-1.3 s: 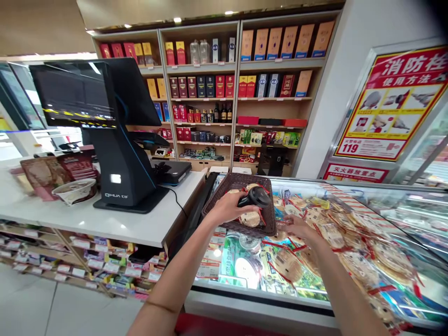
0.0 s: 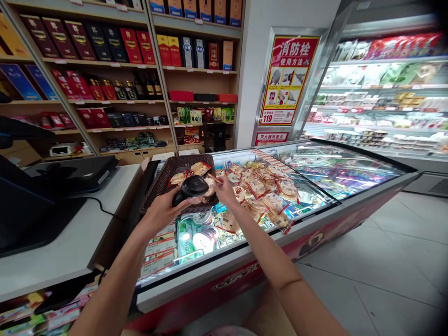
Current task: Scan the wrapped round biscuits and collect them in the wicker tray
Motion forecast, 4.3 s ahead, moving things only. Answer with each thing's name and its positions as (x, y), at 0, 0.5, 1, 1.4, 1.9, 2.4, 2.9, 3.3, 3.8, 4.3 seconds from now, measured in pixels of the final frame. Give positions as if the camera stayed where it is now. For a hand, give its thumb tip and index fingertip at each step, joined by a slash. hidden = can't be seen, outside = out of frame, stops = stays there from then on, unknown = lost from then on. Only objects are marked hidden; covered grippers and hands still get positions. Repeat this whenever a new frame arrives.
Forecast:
black handheld barcode scanner: (193, 188) (192, 194) (196, 200) (192, 199) (174, 199) (215, 210) (226, 212) (238, 218) (233, 220) (218, 223)
wrapped round biscuit: (230, 222) (230, 222) (223, 229) (223, 202) (201, 194) stops
wrapped round biscuit: (280, 219) (280, 219) (280, 219) (280, 219) (280, 219) (280, 219) (284, 215) (284, 216) (271, 213) (237, 208)
left hand: (195, 198)/(187, 198) (194, 206)/(189, 202) (198, 212)/(189, 210) (193, 210)/(186, 206) (174, 211)/(168, 211) (215, 223)/(207, 218) (228, 225)/(218, 221) (239, 231)/(228, 228) (231, 235)/(222, 232) (212, 240)/(206, 237)
right hand: (215, 183)/(218, 178) (227, 221)/(234, 207) (221, 232)/(224, 213) (227, 199)/(233, 193) (205, 193)/(210, 186) (259, 205)/(268, 201) (278, 212)/(297, 212) (290, 222)/(297, 225) (284, 222)/(288, 226) (246, 213)/(251, 217)

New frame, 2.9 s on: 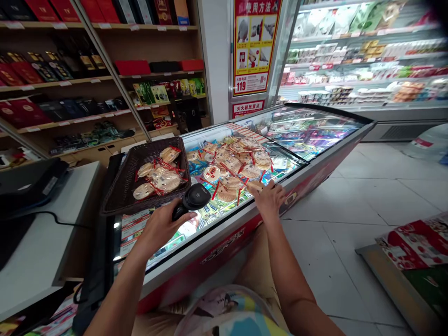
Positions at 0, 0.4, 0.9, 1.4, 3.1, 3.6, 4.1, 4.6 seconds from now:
black handheld barcode scanner: (194, 199) (207, 202) (201, 206) (185, 213) (175, 213) (172, 206) (172, 201) (110, 221)
wrapped round biscuit: (257, 188) (257, 188) (238, 191) (201, 194) (161, 186) (161, 186) (161, 186) hidden
wrapped round biscuit: hidden hidden hidden hidden hidden (215, 187) (203, 190) (144, 185)
left hand: (196, 212)/(188, 209) (207, 216)/(200, 213) (198, 222)/(192, 220) (179, 231)/(175, 229) (177, 229)/(171, 225) (170, 221)/(169, 216) (168, 217)/(167, 217) (108, 242)/(112, 237)
right hand: (251, 186)/(268, 182) (262, 193)/(269, 193) (251, 197)/(256, 199) (213, 196)/(220, 199) unknown

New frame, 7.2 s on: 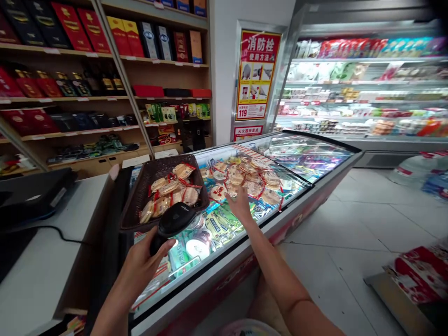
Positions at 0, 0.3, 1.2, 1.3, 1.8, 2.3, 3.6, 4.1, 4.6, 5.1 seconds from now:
black handheld barcode scanner: (174, 220) (209, 206) (207, 210) (202, 211) (151, 232) (170, 223) (213, 210) (192, 221) (157, 230) (177, 217)
wrapped round biscuit: (234, 189) (249, 188) (230, 199) (224, 202) (188, 190) (189, 196) (189, 196) (189, 196) hidden hidden
wrapped round biscuit: hidden hidden hidden hidden hidden (231, 186) (239, 205) (221, 207) (196, 183) (199, 181)
left hand: (174, 239)/(170, 237) (209, 221)/(202, 222) (207, 225)/(201, 224) (203, 227)/(197, 226) (151, 251)/(150, 247) (171, 240)/(166, 242) (214, 224)/(206, 223) (192, 238)/(187, 238) (155, 248)/(155, 247) (176, 234)/(174, 231)
right hand: (226, 193)/(231, 186) (246, 195)/(251, 191) (240, 200)/(242, 203) (234, 201)/(237, 204) (195, 192)/(203, 190) (224, 195)/(227, 191) (241, 217)/(244, 196) (221, 221)/(224, 199) (190, 188)/(202, 179) (219, 183)/(225, 177)

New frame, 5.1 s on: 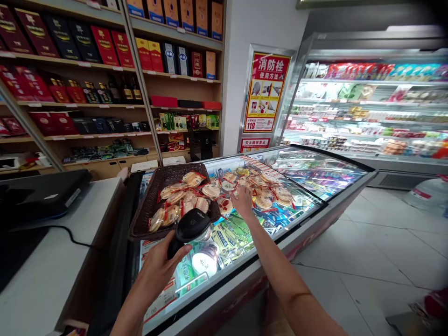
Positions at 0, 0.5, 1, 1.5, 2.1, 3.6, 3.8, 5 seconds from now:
black handheld barcode scanner: (191, 226) (219, 219) (230, 221) (226, 221) (226, 223) (187, 224) (185, 224) (214, 222)
wrapped round biscuit: hidden (241, 199) (243, 201) (248, 208) (242, 214) (209, 187) (209, 187) hidden
wrapped round biscuit: hidden hidden hidden hidden hidden (226, 178) (219, 167) (211, 183)
wrapped round biscuit: hidden hidden hidden hidden hidden (223, 212) (223, 212) (237, 205)
left hand: (191, 244)/(186, 241) (219, 233)/(211, 234) (233, 236)/(221, 237) (229, 237)/(218, 237) (229, 241)/(217, 238) (186, 238)/(181, 241) (185, 239)/(181, 240) (218, 237)/(207, 236)
right hand: (230, 193)/(236, 187) (237, 202)/(241, 196) (237, 203)/(243, 200) (252, 203)/(255, 203) (248, 210)/(250, 210) (226, 189)/(224, 185) (225, 168)/(225, 165) (236, 207)/(238, 198)

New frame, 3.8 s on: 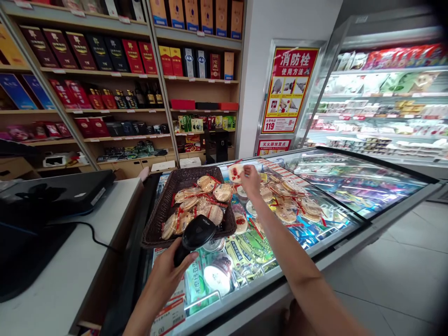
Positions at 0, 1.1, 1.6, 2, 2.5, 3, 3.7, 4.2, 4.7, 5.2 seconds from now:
black handheld barcode scanner: (197, 233) (229, 236) (237, 241) (238, 247) (192, 242) (176, 227) (246, 227) (229, 235) (183, 248) (144, 254)
wrapped round biscuit: (236, 173) (227, 190) (227, 190) (227, 190) hidden hidden hidden hidden hidden hidden
wrapped round biscuit: (239, 224) (255, 217) (274, 229) (264, 229) (209, 206) (205, 186) hidden hidden hidden hidden
wrapped round biscuit: hidden hidden hidden hidden (266, 230) (271, 231) (280, 233) (276, 215) (201, 225) (171, 206)
left hand: (197, 252)/(193, 250) (234, 257)/(221, 251) (240, 264)/(228, 256) (239, 269)/(229, 260) (192, 265)/(187, 255) (176, 247)/(173, 240) (250, 245)/(235, 243) (232, 256)/(219, 252) (182, 273)/(177, 263) (139, 277)/(140, 270)
right hand: (242, 172)/(242, 169) (253, 217)/(255, 207) (272, 224)/(267, 225) (266, 224)/(259, 226) (223, 204)/(215, 201) (220, 185)/(213, 178) (267, 228)/(273, 222) (267, 214)/(268, 209) (210, 224)/(218, 215) (179, 207)/(186, 196)

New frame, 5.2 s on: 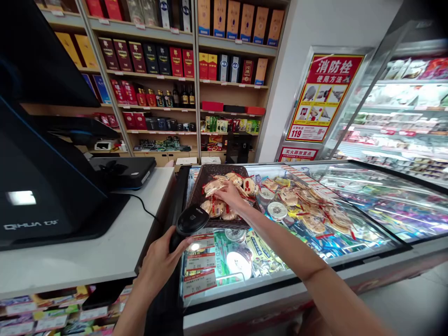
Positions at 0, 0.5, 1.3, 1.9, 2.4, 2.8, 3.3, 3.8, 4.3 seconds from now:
black handheld barcode scanner: (190, 221) (224, 213) (243, 214) (241, 222) (240, 228) (241, 236) (214, 235) (203, 234) (236, 229)
wrapped round biscuit: hidden hidden (271, 191) (281, 209) (281, 222) (273, 222) (236, 209) (222, 183) hidden
left hand: (190, 236)/(185, 234) (227, 227)/(219, 222) (244, 223)/(236, 220) (244, 239)/(233, 235) (244, 249)/(229, 239) (240, 253)/(227, 245) (211, 250)/(204, 241) (202, 247)/(193, 242) (238, 241)/(227, 240)
right hand: (214, 192)/(220, 184) (277, 182)/(279, 180) (267, 197)/(265, 190) (283, 216)/(285, 210) (293, 228)/(287, 228) (287, 229)/(272, 228) (247, 212)/(235, 211) (229, 193)/(217, 180) (278, 214)/(282, 209)

